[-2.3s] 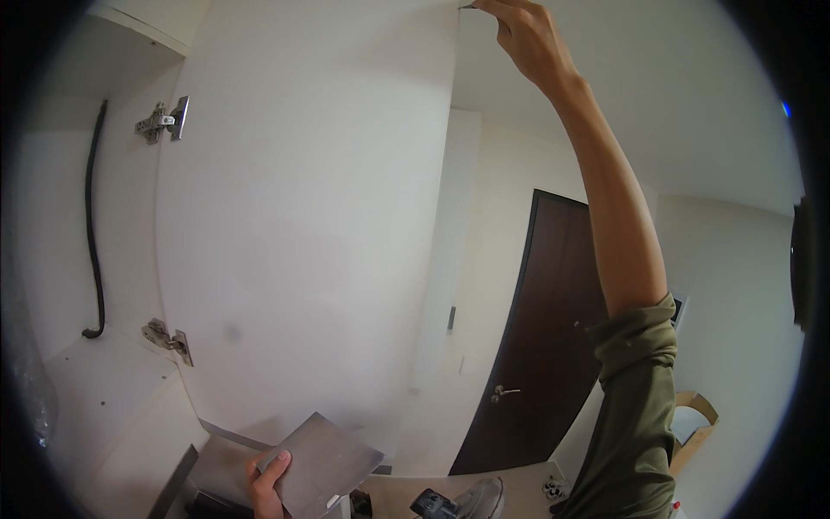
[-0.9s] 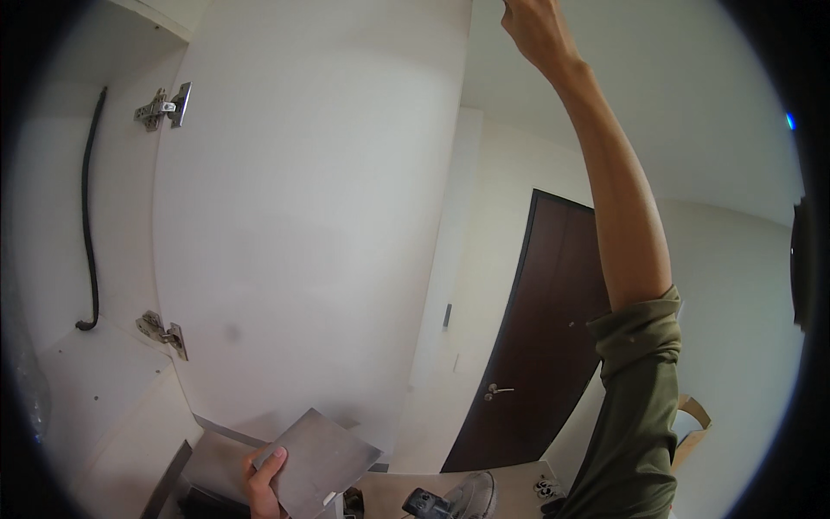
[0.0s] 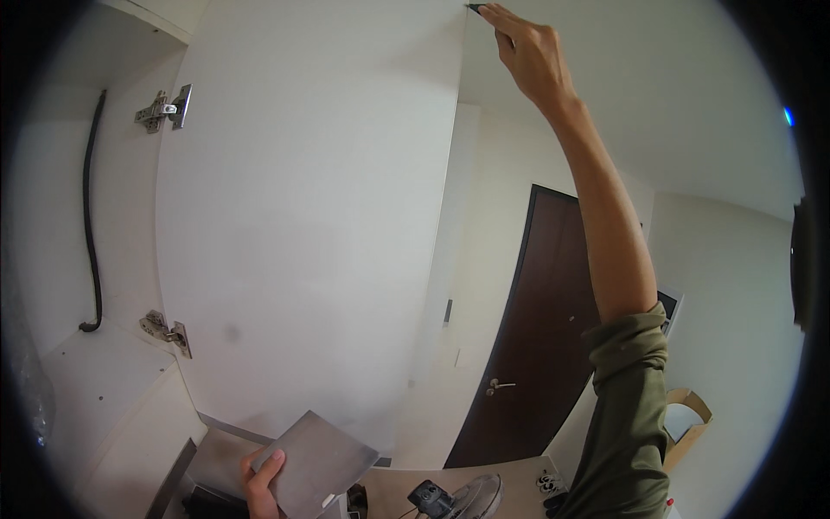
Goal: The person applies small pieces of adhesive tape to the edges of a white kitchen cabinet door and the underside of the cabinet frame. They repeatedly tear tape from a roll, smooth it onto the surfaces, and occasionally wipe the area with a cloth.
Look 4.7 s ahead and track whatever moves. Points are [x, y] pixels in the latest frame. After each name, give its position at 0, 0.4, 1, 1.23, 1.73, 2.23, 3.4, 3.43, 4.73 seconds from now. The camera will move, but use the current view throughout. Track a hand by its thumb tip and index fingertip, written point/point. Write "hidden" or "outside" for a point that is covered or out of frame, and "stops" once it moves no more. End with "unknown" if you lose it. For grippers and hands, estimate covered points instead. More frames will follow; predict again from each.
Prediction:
small dark blue scraper: [476, 8] hidden hidden hidden [478, 6] [487, 22] [477, 7] [476, 8] outside
left hand: [273, 454]/[267, 444] [271, 452]/[266, 444] [274, 454]/[273, 445] [276, 455]/[275, 447] [271, 459]/[269, 452] [258, 462]/[254, 454] [260, 470]/[258, 460] [260, 470]/[257, 460] [269, 464]/[272, 454]
right hand: [501, 25]/[483, 9] [515, 6]/outside outside [503, 2]/outside [505, 23]/[487, 5] [499, 39]/[486, 17] [509, 14]/outside [509, 14]/outside [496, 5]/outside

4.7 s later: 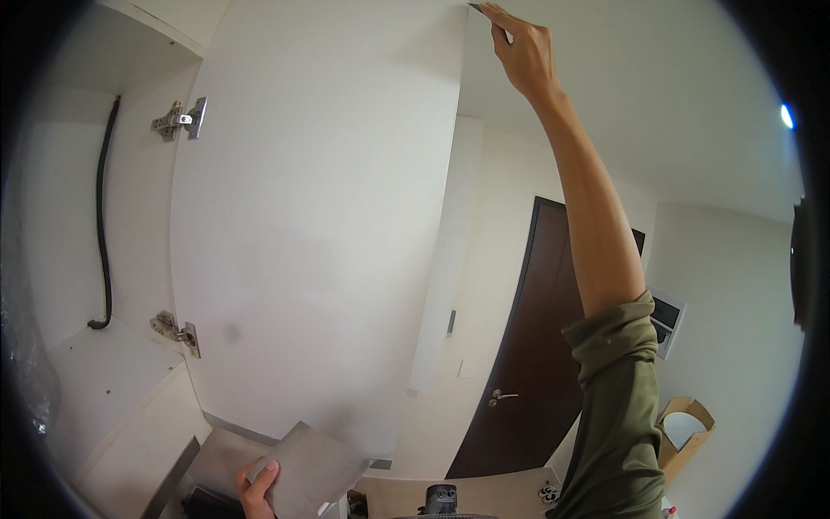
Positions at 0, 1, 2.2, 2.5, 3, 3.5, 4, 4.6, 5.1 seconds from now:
small dark blue scraper: [477, 8] [487, 11] hidden hidden [480, 23] [480, 27] [481, 31] [496, 30] [510, 29]
left hand: [273, 462]/[275, 454] [270, 460]/[266, 454] [271, 462]/[270, 457] [271, 463]/[268, 459] [271, 463]/[268, 460] [274, 462]/[271, 458] [271, 466]/[268, 460] [270, 467]/[269, 462] [264, 471]/[262, 464]
right hand: [495, 24]/[481, 5] [503, 29]/[491, 10] [504, 21]/[485, 8] [507, 20]/[487, 8] [508, 28]/[487, 16] [502, 27]/[480, 15] [502, 29]/[480, 19] [505, 19]/[483, 11] [525, 32]/[505, 20]

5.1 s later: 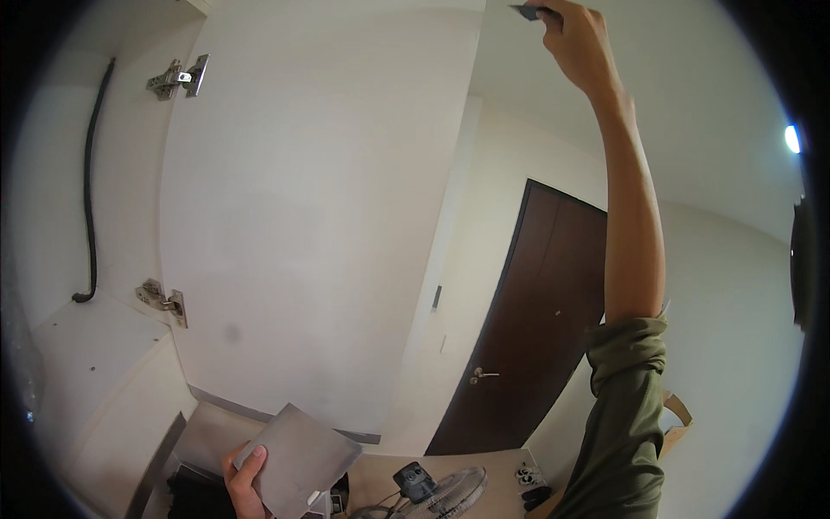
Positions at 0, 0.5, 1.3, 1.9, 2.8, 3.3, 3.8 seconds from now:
small dark blue scraper: [527, 12] [487, 28] [488, 25] [493, 26] [494, 18] [507, 24] [497, 41]
right hand: [542, 17]/[523, 3] [517, 35]/[494, 23] [515, 40]/[501, 23] [511, 46]/[499, 26] [514, 28]/[497, 16] [516, 5]/outside [503, 19]/[497, 16]

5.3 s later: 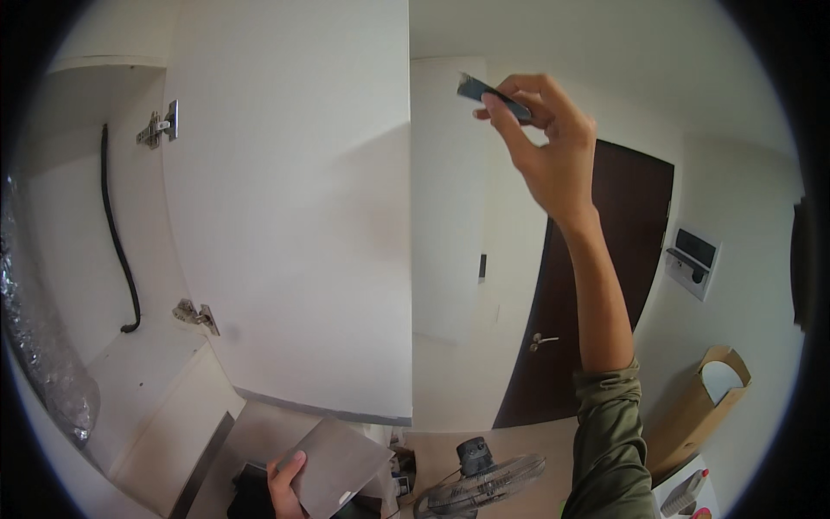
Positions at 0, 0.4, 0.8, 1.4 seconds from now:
small dark blue scraper: [488, 96] [445, 152] [429, 135] [446, 134]
left hand: [294, 453]/[298, 450] [288, 462]/[288, 458] [293, 460]/[305, 471] [289, 453]/[293, 454]
right hand: [489, 103]/[490, 86] [463, 165]/[455, 152] [437, 161]/[419, 148] [459, 155]/[436, 145]

